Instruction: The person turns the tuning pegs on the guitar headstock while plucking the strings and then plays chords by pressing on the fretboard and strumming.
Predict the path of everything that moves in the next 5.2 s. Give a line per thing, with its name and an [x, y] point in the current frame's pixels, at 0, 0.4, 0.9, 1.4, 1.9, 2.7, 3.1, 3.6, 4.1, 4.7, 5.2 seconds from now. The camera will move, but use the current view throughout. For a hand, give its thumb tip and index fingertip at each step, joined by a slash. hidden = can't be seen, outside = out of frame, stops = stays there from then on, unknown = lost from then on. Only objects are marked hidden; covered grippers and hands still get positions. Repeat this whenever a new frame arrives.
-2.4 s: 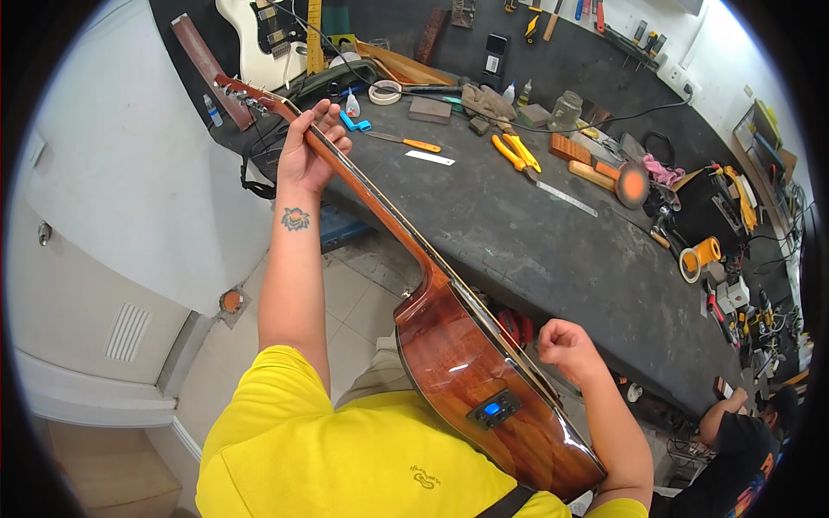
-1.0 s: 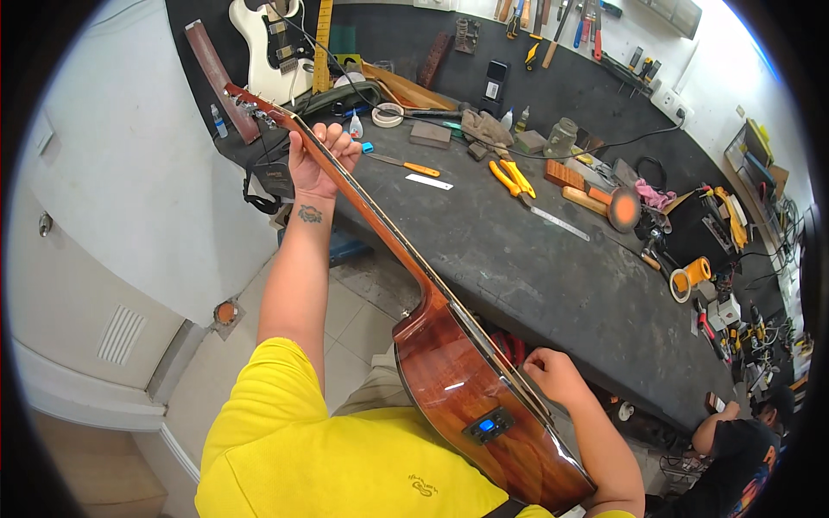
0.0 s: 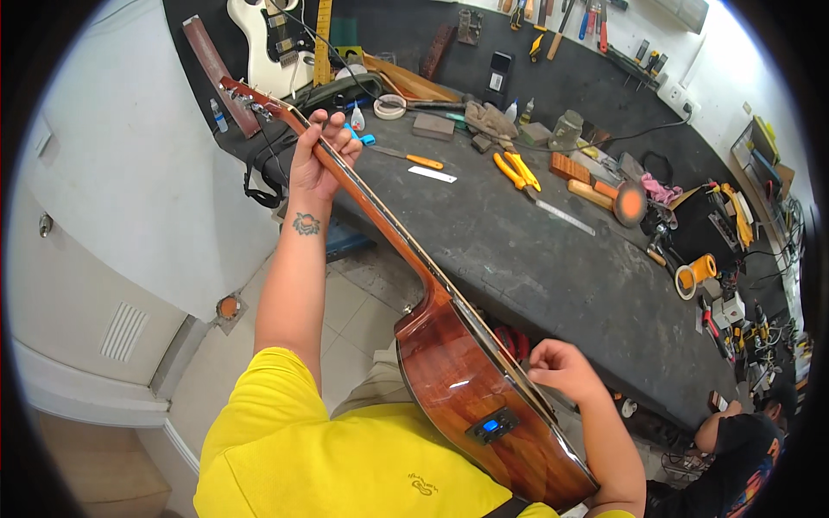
brown acoustic guitar: [464, 363] [462, 367] [463, 368] [461, 369] [461, 370] [459, 369] [465, 369] [456, 366] [441, 356] [440, 355] [455, 359]
left hand: [313, 119]/[325, 120] [319, 117]/[320, 132] [319, 120]/[319, 136] [317, 120]/[316, 135] [318, 120]/[318, 135] [315, 121]/[317, 137] [318, 119]/[318, 135] [282, 137]/[306, 134] [278, 153]/[285, 127] [273, 154]/[280, 128] [279, 146]/[293, 134]
right hand: [537, 369]/[537, 367] [527, 355]/[527, 363] [529, 356]/[531, 361] [529, 361]/[531, 360] [553, 358]/[548, 369] [529, 361]/[537, 366] [536, 340]/[536, 347] [447, 297]/[439, 271] [450, 300]/[438, 278] [448, 300]/[436, 278] [505, 350]/[501, 337]

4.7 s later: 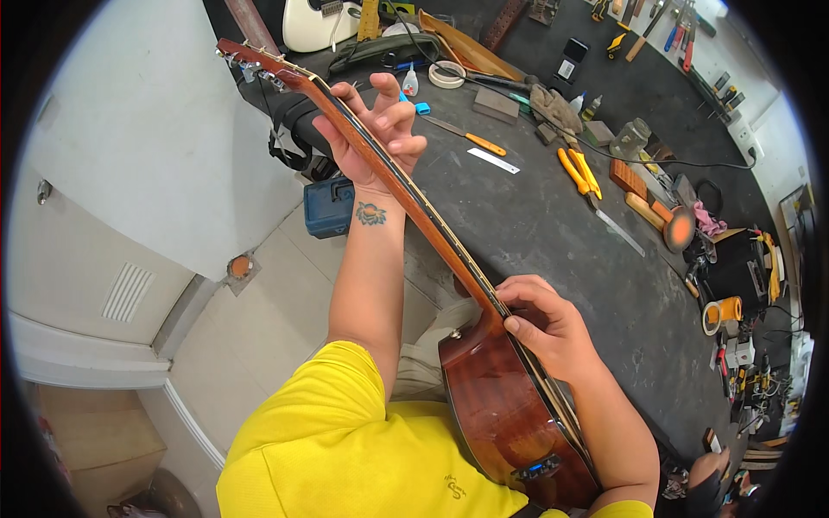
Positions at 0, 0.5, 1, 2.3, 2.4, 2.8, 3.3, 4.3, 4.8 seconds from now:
brown acoustic guitar: [500, 392] [508, 390] [506, 400] [503, 385] [501, 382] [490, 380] [494, 383] [484, 381] [483, 380]
left hand: [315, 120]/[327, 89] [324, 113]/[345, 99] [327, 88]/[362, 110] [324, 54]/[307, 65] [317, 45]/[298, 50] [318, 44]/[301, 49] [305, 33]/[289, 38] [287, 26]/[274, 31] [281, 21]/[266, 27]
right hand: [508, 322]/[499, 296] [545, 368]/[541, 353] [568, 404]/[566, 395] [565, 396]/[565, 397] [563, 393]/[564, 396] [563, 389]/[563, 391] [564, 386]/[561, 392] [561, 387]/[561, 399] [560, 379]/[559, 390]

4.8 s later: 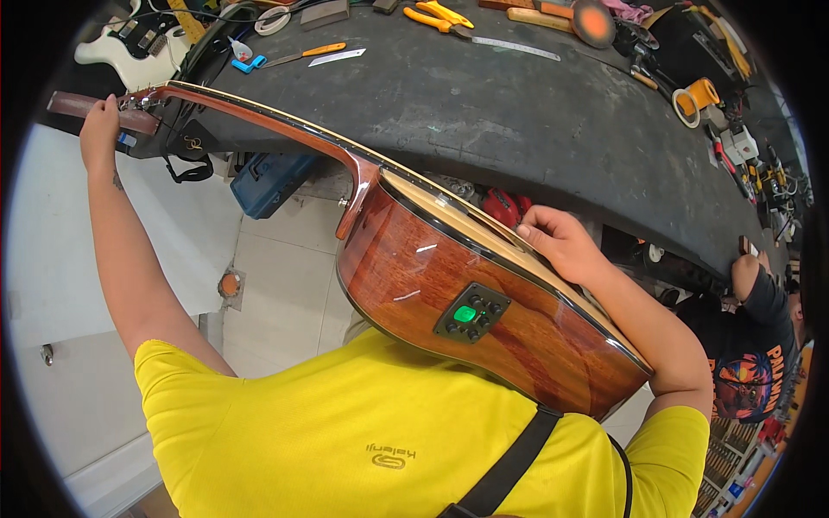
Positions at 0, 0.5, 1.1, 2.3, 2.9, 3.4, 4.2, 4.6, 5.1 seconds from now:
left hand: [114, 93]/[110, 104] [113, 103]/[113, 95] [110, 104]/[112, 98] [149, 101]/[150, 93] [147, 104]/[144, 98] [146, 103]/[144, 98] [152, 107]/[159, 97] [155, 101]/[165, 88] [152, 105]/[163, 87]

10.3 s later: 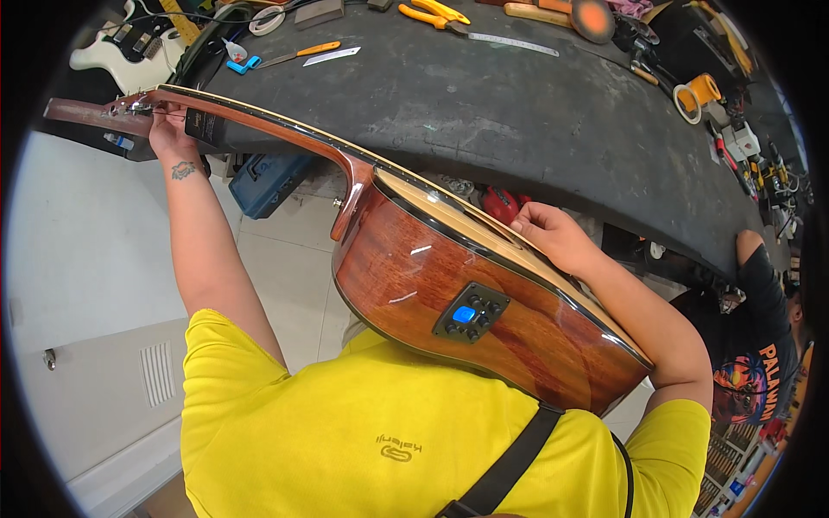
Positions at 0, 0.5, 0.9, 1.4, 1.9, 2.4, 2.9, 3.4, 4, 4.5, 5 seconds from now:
left hand: [166, 99]/[175, 86] [172, 95]/[181, 81] [168, 98]/[177, 85] [171, 95]/[179, 89] [168, 97]/[174, 91] [171, 94]/[175, 89] [172, 96]/[182, 86] [175, 91]/[178, 89] [191, 125]/[201, 121] [180, 76]/[188, 87] [157, 102]/[170, 109]
right hand: [515, 221]/[525, 232] [517, 222]/[528, 233] [516, 221]/[523, 230] [517, 222]/[525, 233] [516, 221]/[525, 231] [516, 224]/[526, 232] [519, 222]/[525, 231] [516, 223]/[525, 230] [523, 223]/[534, 227] [532, 223]/[538, 229] [513, 203]/[514, 206]

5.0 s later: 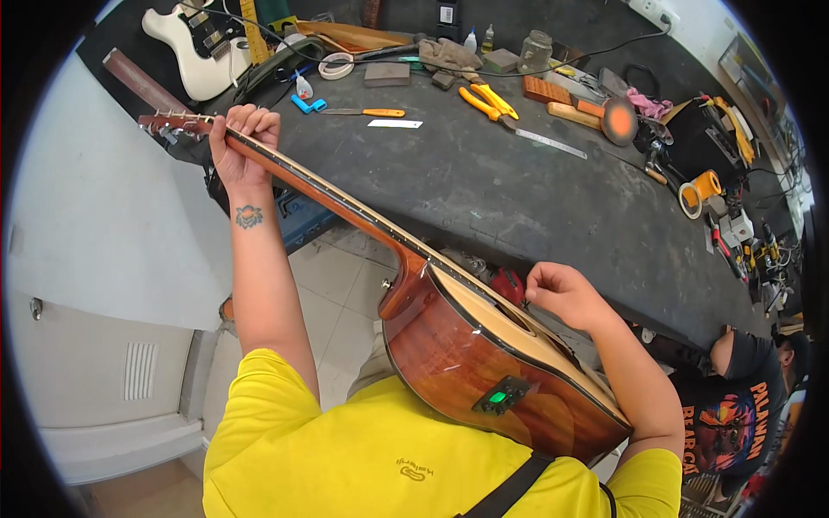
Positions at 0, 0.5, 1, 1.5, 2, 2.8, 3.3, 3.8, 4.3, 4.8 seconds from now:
brown acoustic guitar: [460, 337] [463, 339] [454, 350] [456, 354] [457, 347] stops
left hand: [218, 114]/[228, 126] [219, 115]/[231, 122] [195, 130]/[204, 137] [198, 130]/[205, 136] [195, 139]/[212, 130] [227, 171]/[232, 143] [202, 146]/[220, 119] [206, 117]/[217, 113] [212, 130]/[225, 117] [217, 164]/[233, 136]
right hand: [529, 287]/[529, 290] [530, 307]/[532, 308] [516, 304]/[517, 289] [533, 305]/[527, 300] [521, 301]/[524, 298] [524, 312]/[530, 309] stops

